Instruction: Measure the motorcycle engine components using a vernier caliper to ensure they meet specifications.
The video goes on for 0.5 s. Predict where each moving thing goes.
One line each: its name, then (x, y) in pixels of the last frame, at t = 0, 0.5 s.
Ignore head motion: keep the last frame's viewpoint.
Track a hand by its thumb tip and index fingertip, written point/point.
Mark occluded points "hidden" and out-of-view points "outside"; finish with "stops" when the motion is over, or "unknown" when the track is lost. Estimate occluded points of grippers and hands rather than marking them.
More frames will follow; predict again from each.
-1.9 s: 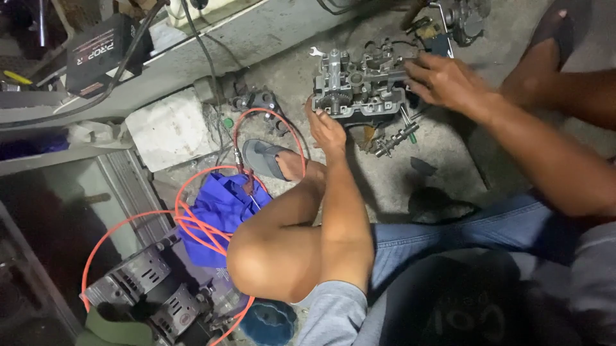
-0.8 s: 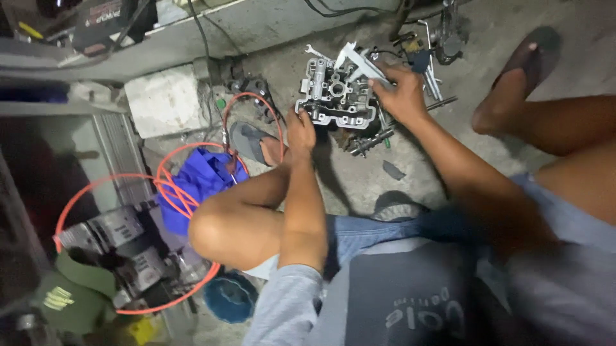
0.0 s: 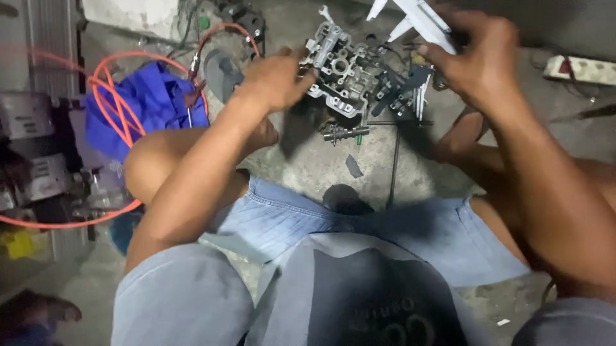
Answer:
left hand: (318, 76)/(304, 57) (312, 27)/(302, 16)
right hand: (423, 47)/(430, 11) (447, 37)/(457, 11)

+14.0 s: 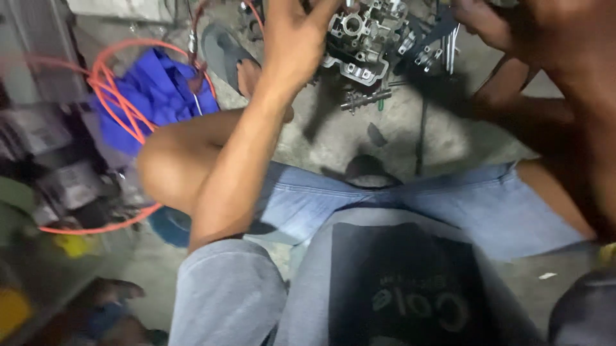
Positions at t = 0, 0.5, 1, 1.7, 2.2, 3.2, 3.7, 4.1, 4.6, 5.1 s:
silver vernier caliper: hidden outside outside (424, 25) (409, 37) (404, 40) (418, 35) (423, 47) (428, 51) (428, 34)
aluminium motorcycle cylinder head: (358, 38) (358, 38) (368, 24) (352, 32) (352, 38) (349, 40) (349, 39) (361, 29) (370, 29) (369, 28)
left hand: outside/(320, 3) outside (343, 11)/(327, 0) (357, 58)/(325, 61) (355, 62)/(333, 66) (350, 67)/(326, 68) (352, 66)/(325, 63) (362, 55)/(334, 51) (364, 54)/(334, 61) (359, 54)/(331, 58)

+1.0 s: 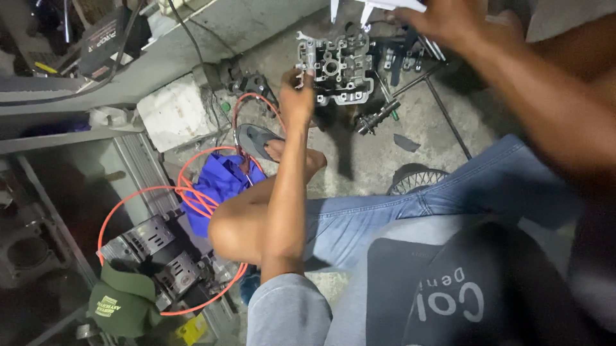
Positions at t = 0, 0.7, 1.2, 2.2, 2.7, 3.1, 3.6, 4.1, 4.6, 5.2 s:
silver vernier caliper: (397, 3) (381, 46) (376, 60) (377, 65) (384, 55) (393, 60) (398, 61) (392, 50) (394, 45) (398, 42)
aluminium motorcycle cylinder head: (334, 69) (332, 80) (335, 84) (335, 87) (336, 86) (342, 75) (344, 72) (347, 71) (351, 71) (354, 69)
left hand: (310, 71)/(299, 71) (341, 96)/(325, 111) (344, 100)/(333, 111) (344, 105)/(329, 115) (346, 103)/(328, 112) (351, 91)/(331, 100) (346, 90)/(331, 107) (347, 92)/(330, 107) (355, 88)/(324, 110) (359, 85)/(325, 106)
right hand: (393, 16)/outside (380, 62)/(387, 40) (381, 73)/(383, 51) (381, 76)/(399, 64) (379, 67)/(396, 48) (392, 74)/(405, 62) (396, 74)/(411, 64) (392, 62)/(402, 50) (396, 65)/(401, 31) (404, 61)/(405, 26)

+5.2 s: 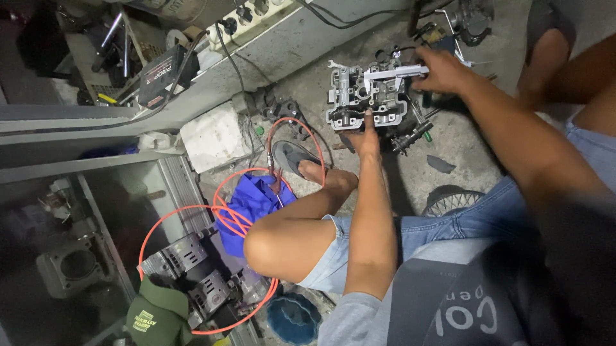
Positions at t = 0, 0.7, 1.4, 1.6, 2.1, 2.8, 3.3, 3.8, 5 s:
silver vernier caliper: (407, 71) (402, 71) (402, 71) (402, 71) (403, 72) (399, 72) (417, 65) (406, 69) (393, 76)
right hand: (413, 88)/(413, 56) (412, 84)/(406, 62) (412, 86)/(406, 65) (412, 87)/(407, 57) (413, 83)/(403, 63) (404, 86)/(403, 64) (412, 77)/(432, 54) (417, 73)/(421, 57) (414, 93)/(412, 78)

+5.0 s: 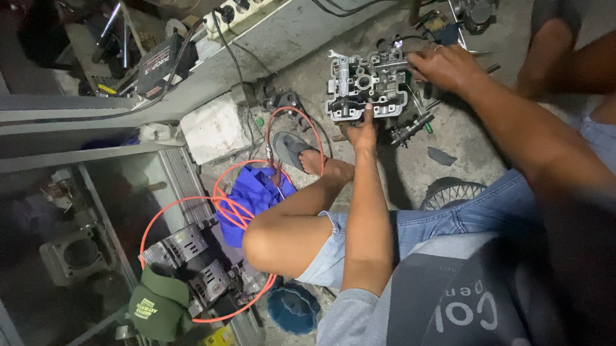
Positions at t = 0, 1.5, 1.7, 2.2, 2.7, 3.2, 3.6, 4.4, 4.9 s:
silver vernier caliper: (399, 63) (407, 86) (405, 78) (403, 78) (402, 77) (403, 70) (401, 61) (424, 39) (395, 57)
aluminium motorcycle cylinder head: (366, 86) (357, 80) (359, 80) (359, 79) (359, 79) (353, 83) (351, 86) (362, 89) (353, 99)
left hand: (370, 105)/(342, 125) (345, 103)/(340, 119) (346, 104)/(342, 120) (344, 106)/(344, 116) (341, 111)/(347, 112) (371, 104)/(384, 123) (370, 108)/(379, 126) (338, 112)/(336, 139) (330, 120)/(326, 141)
right hand: (420, 80)/(419, 65) (408, 104)/(412, 78) (408, 94)/(406, 71) (404, 93)/(401, 71) (408, 92)/(400, 68) (404, 86)/(403, 62) (402, 78)/(407, 54) (415, 53)/(425, 36) (392, 75)/(401, 59)

